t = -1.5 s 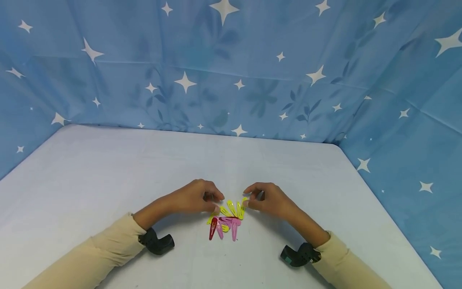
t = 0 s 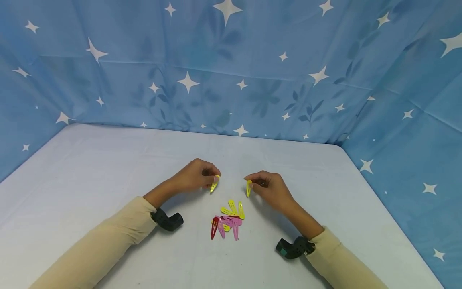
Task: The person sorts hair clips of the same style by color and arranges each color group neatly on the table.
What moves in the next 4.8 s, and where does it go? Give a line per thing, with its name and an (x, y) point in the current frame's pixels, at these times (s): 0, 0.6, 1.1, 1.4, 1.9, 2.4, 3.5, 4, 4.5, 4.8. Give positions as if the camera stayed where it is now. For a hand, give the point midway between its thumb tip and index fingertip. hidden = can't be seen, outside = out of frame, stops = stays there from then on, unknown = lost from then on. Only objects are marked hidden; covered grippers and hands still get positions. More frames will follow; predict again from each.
yellow hair clip: (214, 184) (218, 166) (221, 162) stops
yellow hair clip: (248, 188) (245, 171) (243, 162) (234, 161) (227, 159) stops
left hand: (222, 179) (223, 163) (224, 158) (225, 155) (224, 155) (223, 155) (225, 158) stops
right hand: (252, 183) (249, 166) (246, 158) (239, 155) (231, 155) (230, 155) (237, 156) (234, 167) (235, 185) (234, 195)

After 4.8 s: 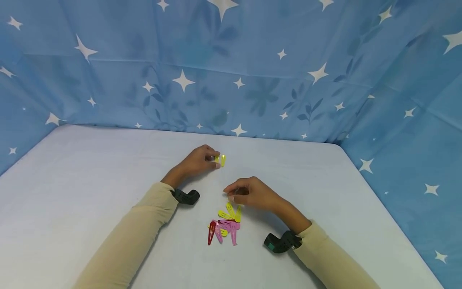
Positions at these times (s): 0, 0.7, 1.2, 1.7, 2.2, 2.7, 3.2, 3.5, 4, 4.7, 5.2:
yellow hair clip: (230, 210) (230, 210) (230, 210) (230, 209) (231, 207) (232, 201) (230, 196) (232, 187) (234, 171) (232, 163) (230, 161)
right hand: (231, 198) (230, 205) (229, 207) (230, 209) (232, 206) (232, 198) (230, 191) (233, 182) (236, 165) (235, 158) (233, 156)

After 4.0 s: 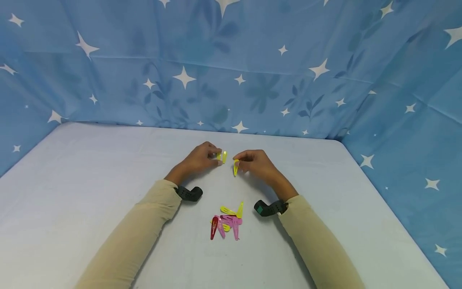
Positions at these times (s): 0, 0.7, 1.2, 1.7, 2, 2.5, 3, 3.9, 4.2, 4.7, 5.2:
yellow hair clip: (235, 168) (233, 159) (231, 158) stops
right hand: (237, 162) (236, 154) (235, 153) (233, 154) (232, 153) (235, 150) (234, 152) (231, 161) (229, 169) (229, 184) (227, 199)

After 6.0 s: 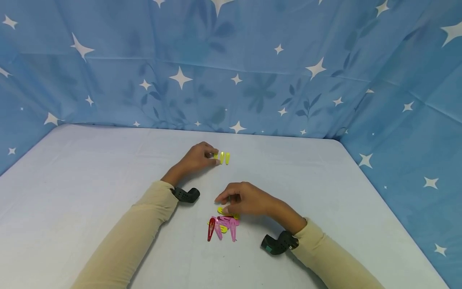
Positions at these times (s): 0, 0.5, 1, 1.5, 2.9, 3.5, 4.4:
yellow hair clip: (223, 212) (222, 212) (223, 209) (225, 204) (240, 163) (239, 155) (233, 158)
right hand: (223, 208) (222, 209) (224, 209) (224, 201) (243, 158) (243, 151) (237, 153)

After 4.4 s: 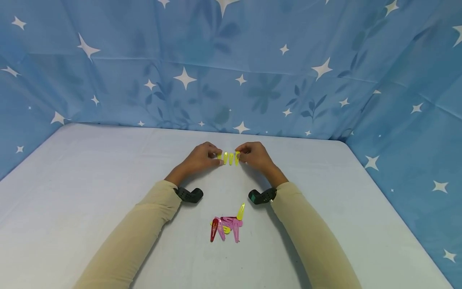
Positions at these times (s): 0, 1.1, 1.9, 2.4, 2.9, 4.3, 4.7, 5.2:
right hand: (241, 154) (240, 155) (242, 154) (239, 155) (233, 169) (241, 213) (244, 217) (245, 218)

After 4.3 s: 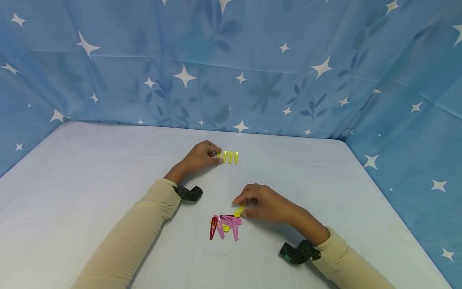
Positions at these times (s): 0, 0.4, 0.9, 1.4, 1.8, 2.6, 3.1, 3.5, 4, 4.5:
yellow hair clip: (240, 211) (237, 214) (237, 216) (239, 210) (242, 202) (244, 189) (247, 179) (249, 170) (244, 168) (244, 161)
right hand: (241, 211) (243, 216) (244, 216) (244, 212) (244, 205) (245, 188) (247, 176) (250, 167) (247, 164) (247, 157)

